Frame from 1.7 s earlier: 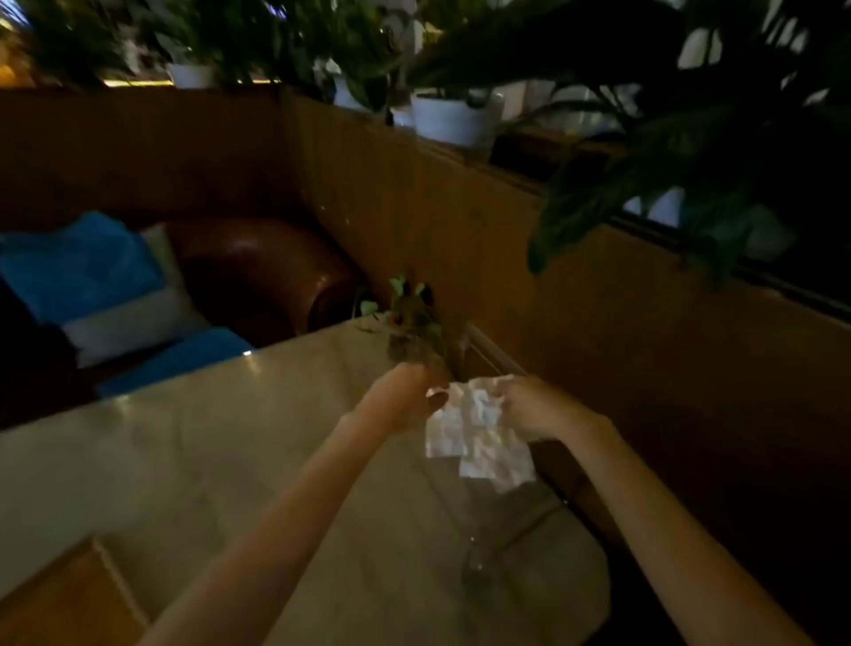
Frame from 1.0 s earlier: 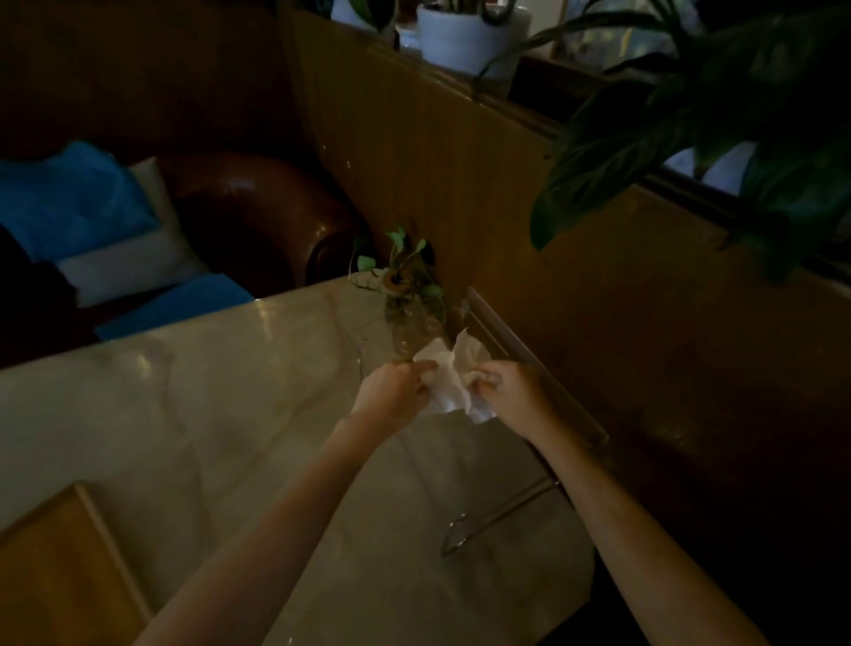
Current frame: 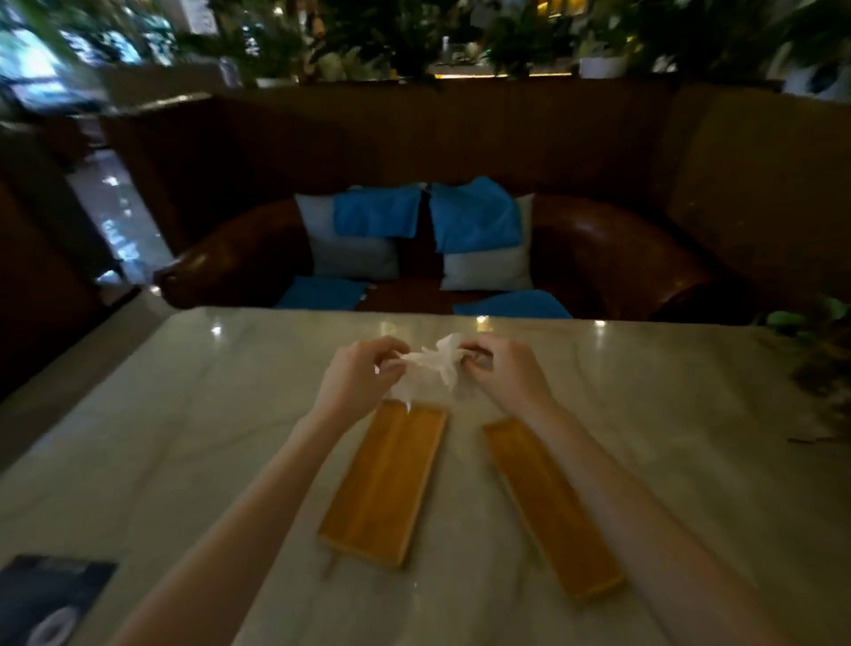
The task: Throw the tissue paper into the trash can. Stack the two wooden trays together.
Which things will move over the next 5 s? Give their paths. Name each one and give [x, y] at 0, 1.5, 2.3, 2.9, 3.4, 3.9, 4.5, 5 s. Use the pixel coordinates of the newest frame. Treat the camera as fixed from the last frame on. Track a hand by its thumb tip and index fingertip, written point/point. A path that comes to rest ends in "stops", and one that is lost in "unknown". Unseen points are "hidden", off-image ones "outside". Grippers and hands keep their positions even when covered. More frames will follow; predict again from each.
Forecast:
crumpled white tissue paper: [433, 365] outside outside outside hidden hidden hidden hidden
rectangular wooden tray: [386, 482] [386, 482] [386, 482] [386, 482] [386, 482] [386, 482] [394, 481] [425, 466]
left hand: [406, 363]/[412, 350] outside outside outside [80, 476]/[80, 462] [300, 473]/[302, 445] [333, 501]/[334, 491] [383, 490]/[385, 477]
right hand: [454, 354]/[453, 340] outside outside outside [139, 467]/[152, 456] [362, 512]/[387, 483] [395, 540]/[414, 521] [465, 505]/[468, 485]

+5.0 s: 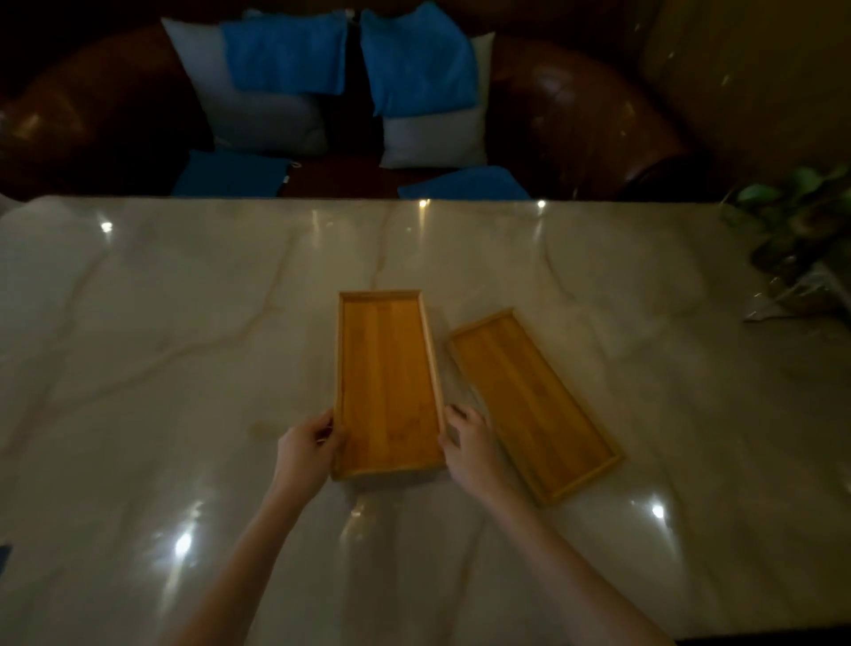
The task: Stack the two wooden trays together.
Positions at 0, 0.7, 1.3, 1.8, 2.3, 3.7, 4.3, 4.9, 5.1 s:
rectangular wooden tray: [387, 382] [536, 383] [541, 389] [550, 387] [553, 394] [537, 382] [543, 390] stops
left hand: [344, 424]/[343, 406] [525, 434]/[503, 421] [532, 443]/[511, 430] [548, 473]/[531, 471] [551, 479]/[531, 478] [501, 491]/[500, 471] [514, 494]/[509, 493] [493, 488]/[495, 479] [485, 448]/[480, 440]
right hand: [440, 427]/[440, 403] [602, 407]/[588, 385] [604, 419]/[590, 406] [622, 432]/[612, 436] [629, 442]/[617, 439] [590, 480]/[592, 468] [607, 479]/[609, 481] [617, 480]/[608, 474] [619, 431]/[608, 426]

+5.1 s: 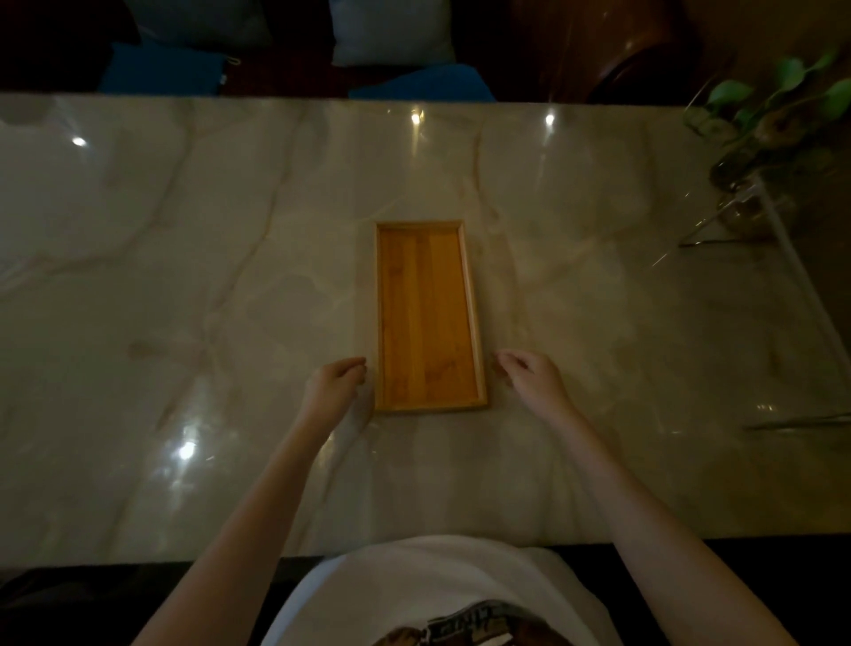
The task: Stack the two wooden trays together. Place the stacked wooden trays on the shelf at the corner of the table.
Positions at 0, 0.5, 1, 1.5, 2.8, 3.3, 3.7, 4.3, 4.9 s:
rectangular wooden tray: [427, 316] [424, 315] [429, 317] [458, 309] outside outside outside outside outside
rectangular wooden tray: hidden [421, 418] [426, 420] [455, 398] [793, 373] [770, 365] [770, 365] [779, 364] [798, 365]
left hand: [357, 370]/[361, 363] [376, 350]/[375, 348] [380, 351]/[376, 347] [410, 341]/[418, 334] outside outside outside outside outside
right hand: [498, 356]/[495, 352] [479, 354]/[480, 350] [480, 350]/[482, 344] [520, 343]/[510, 328] outside outside outside outside outside

